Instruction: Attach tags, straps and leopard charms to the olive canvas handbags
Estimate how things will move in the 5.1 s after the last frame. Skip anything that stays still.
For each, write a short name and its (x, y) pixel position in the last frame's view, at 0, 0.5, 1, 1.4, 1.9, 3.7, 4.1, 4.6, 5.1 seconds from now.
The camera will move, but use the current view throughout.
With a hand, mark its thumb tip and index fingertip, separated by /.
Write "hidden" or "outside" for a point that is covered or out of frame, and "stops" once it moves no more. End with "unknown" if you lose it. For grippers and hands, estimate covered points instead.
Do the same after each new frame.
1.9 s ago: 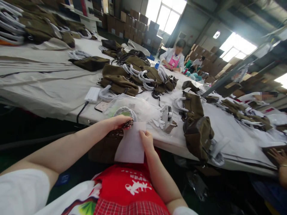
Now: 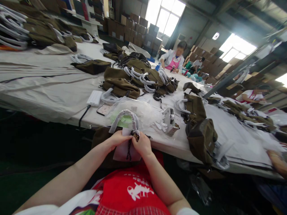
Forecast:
white wrapping paper sheet: (126, 148) (125, 152) (125, 147) (129, 150) (126, 150) (122, 152) (122, 151) (119, 150) (120, 152)
right hand: (133, 137)/(135, 136) (136, 139)/(135, 140) (136, 138)/(136, 142) (135, 137)/(137, 136) (139, 128)/(138, 133) (135, 129)/(132, 136) (130, 138)/(132, 138) (133, 130)/(133, 135) (130, 131)/(131, 136)

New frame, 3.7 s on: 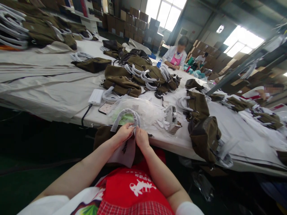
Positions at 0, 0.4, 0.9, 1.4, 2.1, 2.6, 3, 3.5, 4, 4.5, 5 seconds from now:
left hand: (136, 127)/(135, 125) (135, 125)/(135, 125) (137, 125)/(136, 124) (133, 125)/(134, 126) (133, 125)/(134, 123) (132, 123)/(134, 124) (133, 130)/(133, 123) (136, 130)/(134, 130) (136, 132)/(135, 131) (136, 131)/(134, 130) (135, 136)/(134, 134)
right hand: (137, 127)/(134, 134) (132, 136)/(134, 136) (135, 128)/(135, 133) (131, 130)/(133, 135) (133, 127)/(132, 133) (133, 127)/(133, 134) (135, 124)/(134, 135) (136, 124)/(135, 134) (135, 125)/(137, 133) (176, 118)/(175, 120) (136, 130)/(134, 129)

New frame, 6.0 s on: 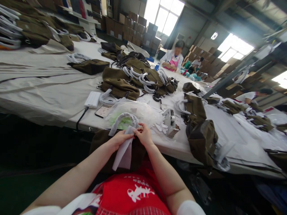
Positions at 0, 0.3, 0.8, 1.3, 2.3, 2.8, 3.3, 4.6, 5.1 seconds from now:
right hand: (134, 131)/(138, 125) (140, 128)/(142, 123) (177, 124)/(175, 128) (177, 126)/(174, 128) (176, 121)/(175, 121) (172, 122)/(173, 124) (180, 123)/(182, 128) (180, 132)/(178, 135) (180, 136)/(178, 137)

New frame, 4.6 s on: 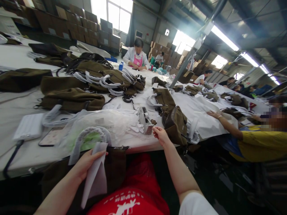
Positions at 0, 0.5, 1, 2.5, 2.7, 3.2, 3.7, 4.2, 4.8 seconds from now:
white wrapping paper sheet: (96, 174) (95, 174) (95, 174) (95, 173) (95, 173) (96, 173) (95, 176) (95, 175) (86, 184)
left hand: (108, 152)/(106, 152) (108, 152)/(106, 152) (108, 152)/(106, 152) (107, 153)/(106, 153) (108, 153)/(105, 153) (108, 153)/(106, 152) (108, 152)/(106, 152) (108, 153)/(106, 150) (100, 154)/(102, 154)
right hand: (153, 128)/(153, 130) (155, 131)/(153, 132) (150, 131)/(152, 131) (152, 128)/(152, 129) (153, 128)/(153, 129) (152, 129)/(154, 129) (150, 133)/(152, 135) (105, 150)/(107, 153) (102, 147)/(106, 151)

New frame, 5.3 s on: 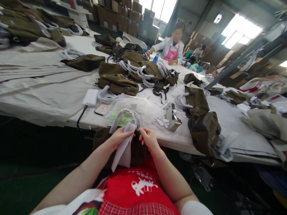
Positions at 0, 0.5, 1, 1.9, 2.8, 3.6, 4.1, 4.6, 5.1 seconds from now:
left hand: (136, 132)/(134, 131) (137, 133)/(135, 132) (136, 131)/(136, 138) (121, 149)/(123, 135) (123, 143)/(123, 142) (130, 145)/(127, 148) (130, 145)/(127, 147) (133, 145)/(130, 146) (131, 147)/(130, 144)
right hand: (139, 128)/(137, 131) (136, 131)/(136, 134) (131, 132)/(131, 135) (126, 144)/(125, 149) (125, 139)/(128, 145) (180, 120)/(179, 123) (181, 124)/(180, 126) (158, 136)/(157, 138) (129, 146)/(131, 150)

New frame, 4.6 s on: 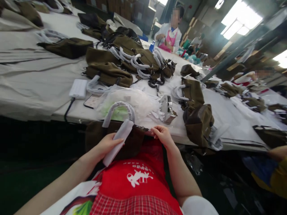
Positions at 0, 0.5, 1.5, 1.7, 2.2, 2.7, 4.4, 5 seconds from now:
white wrapping paper sheet: (119, 142) (116, 143) (118, 144) (116, 143) (110, 143) (111, 144) (117, 145) (121, 142)
left hand: (126, 140)/(123, 140) (123, 142)/(123, 139) (125, 140)/(122, 135) (115, 145)/(116, 139) (99, 157)/(107, 148) (106, 157)/(111, 149) (115, 154)/(112, 153) (121, 155)/(118, 153)
right hand: (152, 129)/(151, 132) (122, 140)/(125, 145) (123, 139)/(125, 144) (122, 139)/(124, 143) (118, 140)/(121, 146) (107, 148)/(109, 155) (176, 116)/(175, 117) (149, 135)/(148, 137)

